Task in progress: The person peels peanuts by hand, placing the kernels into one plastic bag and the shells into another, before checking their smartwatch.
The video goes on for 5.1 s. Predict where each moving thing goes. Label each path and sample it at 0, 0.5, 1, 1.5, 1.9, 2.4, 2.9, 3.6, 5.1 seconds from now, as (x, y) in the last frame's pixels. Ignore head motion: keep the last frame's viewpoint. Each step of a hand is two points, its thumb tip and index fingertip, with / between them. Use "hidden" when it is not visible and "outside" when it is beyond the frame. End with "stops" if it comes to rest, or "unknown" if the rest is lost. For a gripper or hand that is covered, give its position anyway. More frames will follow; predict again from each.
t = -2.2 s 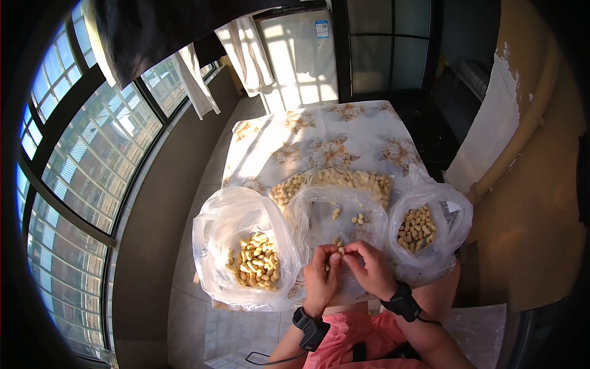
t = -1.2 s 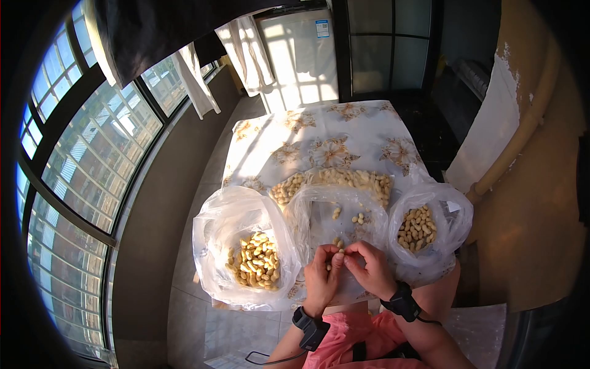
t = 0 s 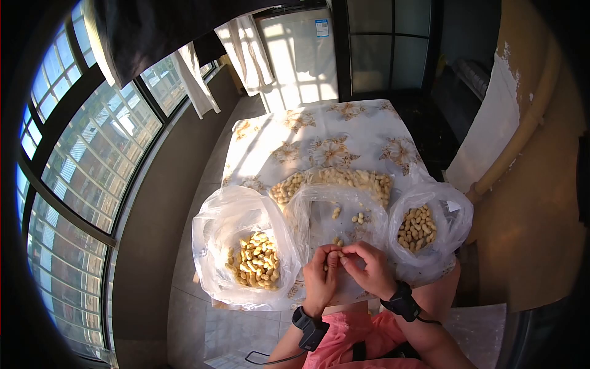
peanut in shell: (340, 254) (341, 253) (340, 254) (339, 251) (336, 251) (303, 264) hidden hidden hidden
small handful of peanuts: (325, 268) (328, 267) (325, 269) (325, 268) (324, 268) (294, 284) (273, 284) (245, 283) (330, 265)
left hand: (334, 250)/(336, 248) (337, 252)/(335, 247) (334, 252)/(331, 250) (335, 252)/(333, 246) (335, 252)/(333, 247) (300, 265)/(298, 261) (248, 268)/(247, 264) (246, 268)/(243, 262) (340, 250)/(337, 245)
right hand: (342, 260)/(345, 251) (342, 261)/(347, 251) (340, 263)/(345, 250) (343, 257)/(345, 252) (344, 258)/(345, 253) (344, 258)/(344, 252) (343, 260)/(344, 253) (344, 261)/(345, 254) (353, 249)/(351, 243)

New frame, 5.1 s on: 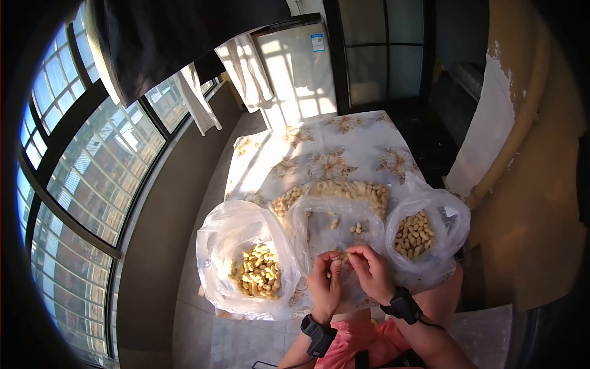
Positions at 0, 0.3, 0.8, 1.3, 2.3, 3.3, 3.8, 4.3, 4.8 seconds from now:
left hand: (338, 259)/(335, 255) (342, 260)/(339, 255) (340, 256)/(338, 250) (340, 256)/(339, 251) (356, 332)/(358, 323) (398, 329)/(400, 325) (387, 331)/(391, 328) (429, 308)/(431, 311) (421, 310)/(424, 309)

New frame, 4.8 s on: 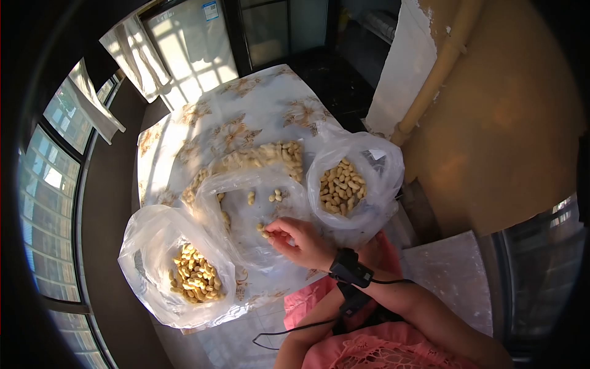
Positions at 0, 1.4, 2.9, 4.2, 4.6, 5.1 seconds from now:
left hand: (377, 258)/(380, 257) (290, 306)/(287, 303) (263, 246)/(254, 234) (264, 246)/(255, 232) (260, 245)/(254, 234) (252, 245)/(256, 240)

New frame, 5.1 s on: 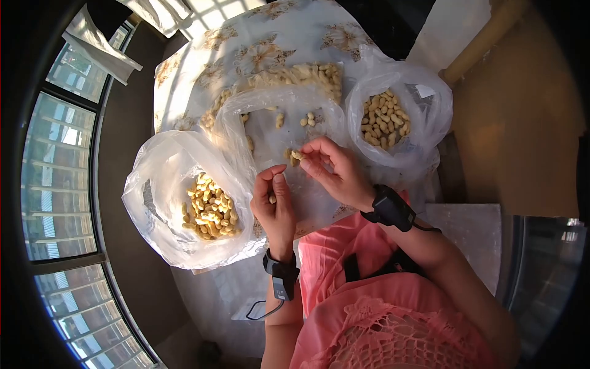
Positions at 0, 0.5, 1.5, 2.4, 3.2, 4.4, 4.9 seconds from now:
peanut in shell: (297, 155) (306, 149) (349, 132) (365, 126) (369, 126) (290, 172) hidden
left hand: (277, 174)/(281, 168) (276, 175)/(282, 169) (282, 177)/(286, 175) (283, 178)/(287, 176) (285, 178)/(288, 174) (278, 182)/(269, 167) (277, 184)/(270, 166)
right hand: (303, 164)/(304, 154) (311, 155)/(309, 144) (354, 139)/(345, 131) (377, 132)/(354, 129) (381, 128)/(358, 127) (295, 179)/(289, 174) (293, 204)/(280, 190)

